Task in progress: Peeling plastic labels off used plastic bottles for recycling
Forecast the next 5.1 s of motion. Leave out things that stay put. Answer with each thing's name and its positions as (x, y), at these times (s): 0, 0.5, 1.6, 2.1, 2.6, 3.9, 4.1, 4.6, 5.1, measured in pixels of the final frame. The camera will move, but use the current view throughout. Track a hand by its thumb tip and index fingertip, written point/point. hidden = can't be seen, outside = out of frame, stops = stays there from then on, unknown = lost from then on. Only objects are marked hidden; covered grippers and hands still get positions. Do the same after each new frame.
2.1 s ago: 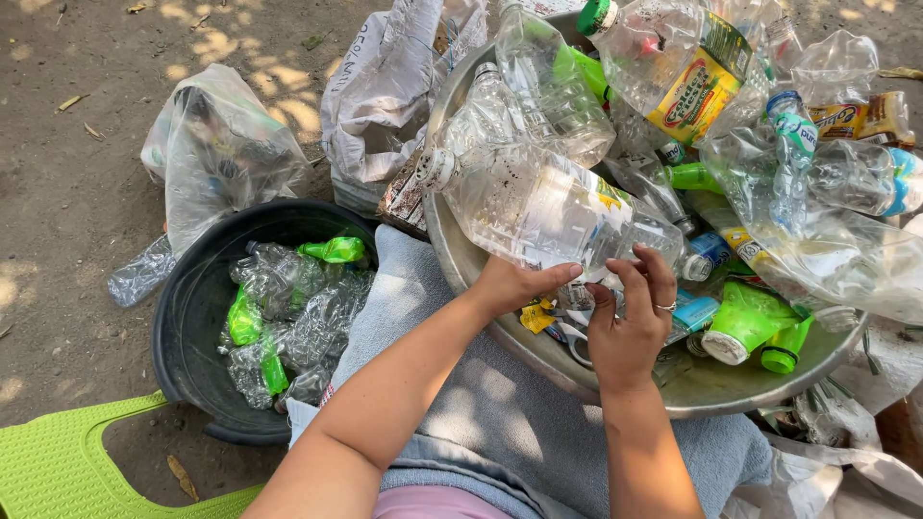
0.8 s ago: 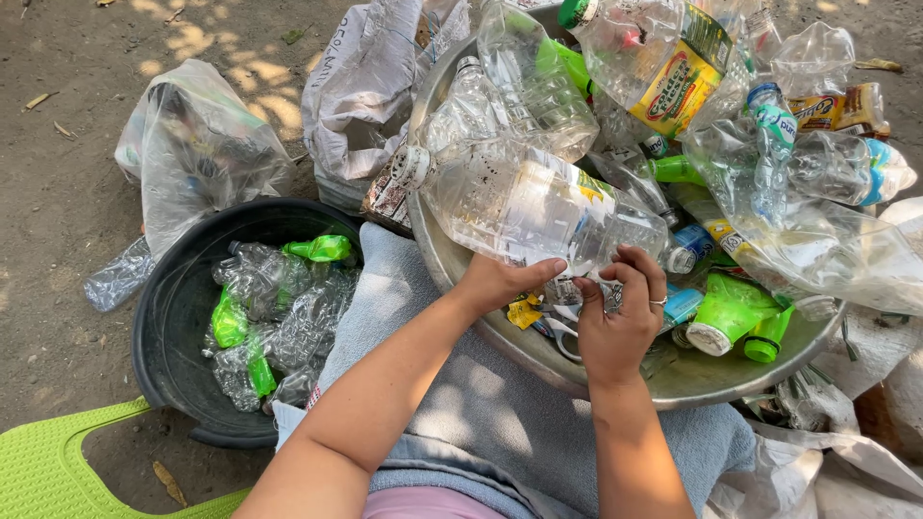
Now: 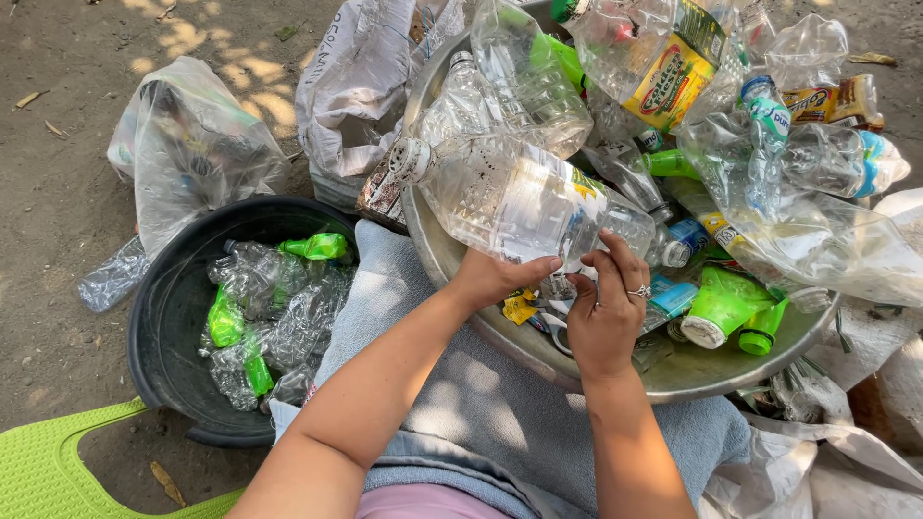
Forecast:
left hand: (561, 270)/(548, 233) (555, 270)/(541, 232) (565, 267)/(547, 224) (549, 278)/(552, 242) (534, 266)/(527, 251) (545, 265)/(529, 249) (553, 263)/(534, 246) (549, 248)/(529, 256) (566, 263)/(539, 228)
right hand: (570, 263)/(580, 259) (578, 261)/(589, 253) (587, 262)/(584, 263) (578, 278)/(580, 278) (570, 292)/(571, 290) (561, 285)/(552, 282) (559, 287)/(549, 283) (593, 284)/(594, 272) (543, 278)/(575, 265)

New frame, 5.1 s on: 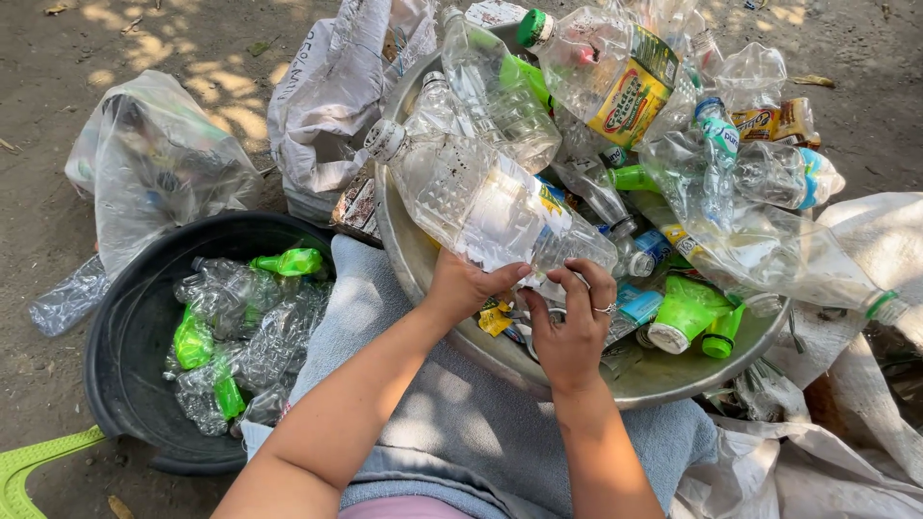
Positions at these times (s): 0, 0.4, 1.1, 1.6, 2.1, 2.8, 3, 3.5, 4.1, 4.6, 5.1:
clear cooking oil bottle with white cap and torn yellow label: (490, 211) (489, 227) (487, 232) (493, 234) (494, 230) (490, 234) (490, 234) (490, 229) (510, 223) (512, 235) (510, 219)
left hand: (540, 274)/(513, 239) (521, 280)/(517, 271) (521, 282)/(513, 265) (528, 289)/(518, 282) (524, 286)/(518, 267) (527, 295)/(521, 269) (526, 293)/(519, 267) (541, 292)/(519, 269) (553, 290)/(528, 252) (551, 307)/(531, 252) (547, 299)/(535, 248)
right hand: (518, 288)/(548, 276) (540, 298)/(549, 286) (544, 296)/(553, 287) (546, 299)/(562, 287) (550, 300)/(561, 294) (551, 298)/(559, 290) (551, 299)/(559, 290) (562, 296)/(579, 268) (565, 287)/(567, 284) (565, 291)/(564, 294) (574, 291)/(571, 291)

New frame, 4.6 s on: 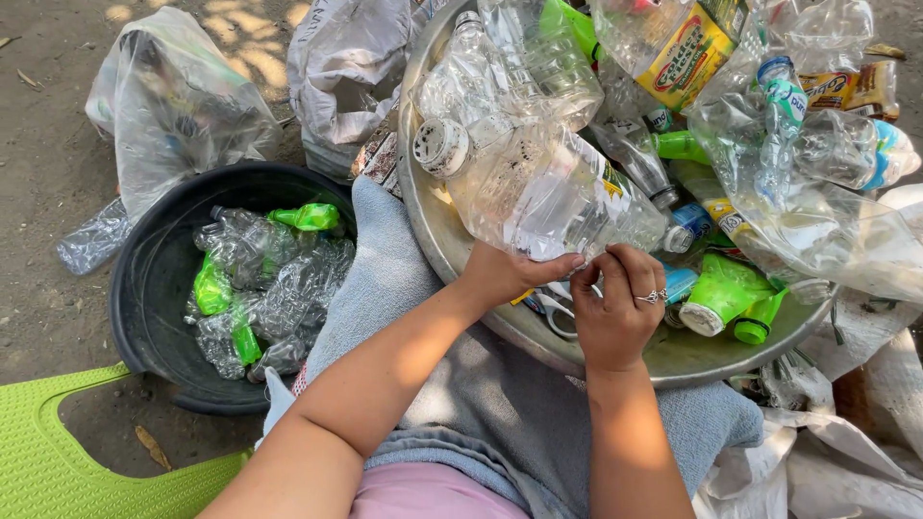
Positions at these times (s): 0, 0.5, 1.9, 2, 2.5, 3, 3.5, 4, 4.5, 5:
left hand: (581, 275)/(564, 215) (577, 266)/(568, 210) (580, 259)/(568, 221) (577, 258)/(566, 223) (582, 257)/(566, 215) (585, 266)/(563, 228) (596, 254)/(571, 215) (572, 254)/(564, 233) (564, 246)/(564, 218) (574, 247)/(570, 214)
right hand: (599, 259)/(597, 261) (608, 259)/(605, 259) (602, 268)/(602, 273) (608, 269)/(617, 261) (602, 258)/(602, 258) (595, 264)/(594, 266) (596, 269)/(597, 275) (596, 256)/(596, 258) (594, 260)/(594, 263) (590, 256)/(598, 255)

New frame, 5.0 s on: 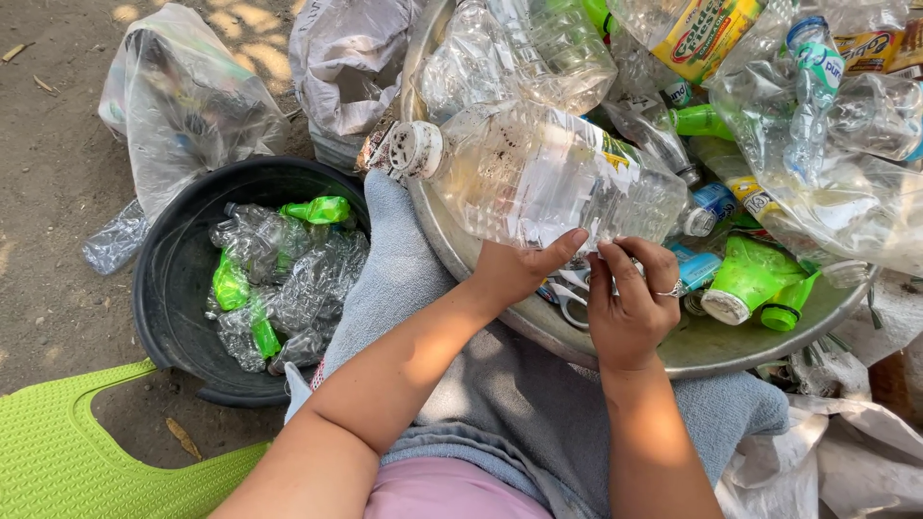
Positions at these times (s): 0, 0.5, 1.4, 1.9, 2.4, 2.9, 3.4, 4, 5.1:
clear cooking oil bottle with white cap and torn yellow label: (545, 176) (545, 176) (548, 181) (540, 179) (555, 189) (555, 177) (542, 171) (550, 185) (671, 144)
left hand: (575, 238)/(570, 202) (601, 240)/(573, 212) (591, 243)/(567, 211) (589, 238)/(562, 215) (585, 248)/(576, 206) (585, 237)/(556, 186) (579, 228)/(559, 199) (580, 247)/(572, 216) (600, 305)/(571, 175)
right hand: (593, 245)/(600, 245) (600, 244)/(597, 245) (590, 249)/(592, 256) (592, 253)/(609, 249) (606, 253)/(604, 252) (596, 262)/(593, 262) (593, 274)/(625, 259) (599, 256)/(595, 266) (668, 271)/(678, 273)

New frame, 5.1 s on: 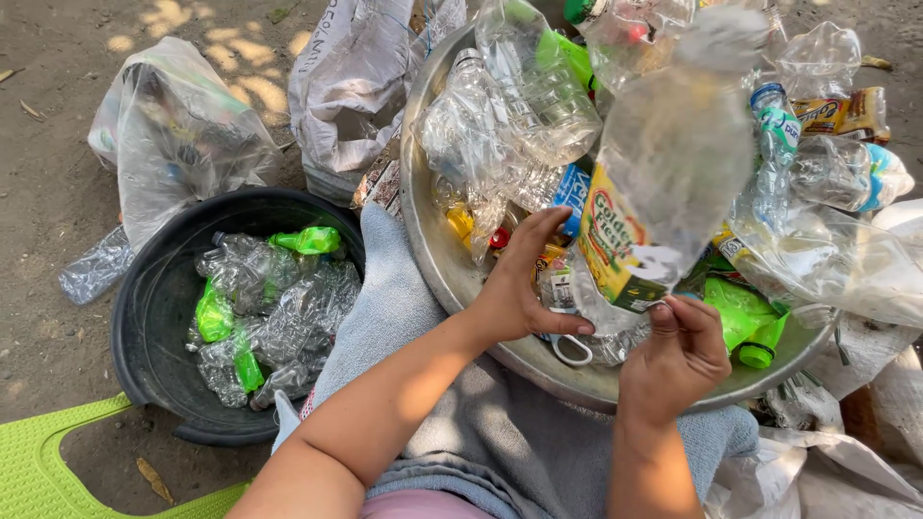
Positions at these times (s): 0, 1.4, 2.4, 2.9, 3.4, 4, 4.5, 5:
clear cooking oil bottle with white cap and torn yellow label: (660, 180) (618, 125) (638, 140) (699, 208) (654, 173) (680, 175) (674, 161) (684, 179)
left hand: (595, 332)/(568, 207) (600, 274)/(527, 173) (602, 283)/(532, 184) (602, 306)/(596, 231) (601, 292)/(582, 227) (586, 298)/(599, 221) (625, 343)/(599, 203) (615, 311)/(618, 223)
right hand: (658, 300)/(668, 302) (609, 340)/(622, 341) (647, 297)/(646, 286) (673, 301)/(678, 263) (614, 302)/(637, 290) (599, 275)/(618, 267) (643, 297)/(682, 275) (633, 283)/(639, 280)

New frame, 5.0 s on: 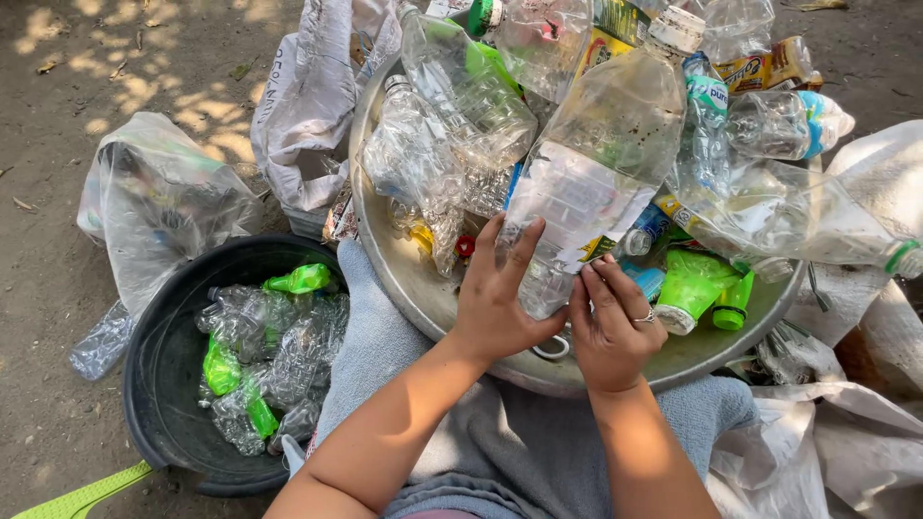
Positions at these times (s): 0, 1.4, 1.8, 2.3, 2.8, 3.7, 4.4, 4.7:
clear cooking oil bottle with white cap and torn yellow label: (598, 166) (574, 181) (574, 188) (573, 191) (575, 190) (565, 186) (587, 175) (592, 176)
left hand: (568, 304)/(543, 220) (548, 293)/(520, 228) (547, 294)/(527, 236) (547, 297)/(528, 237) (545, 297)/(530, 237) (544, 293)/(527, 238) (556, 299)/(533, 225) (552, 297)/(530, 224)

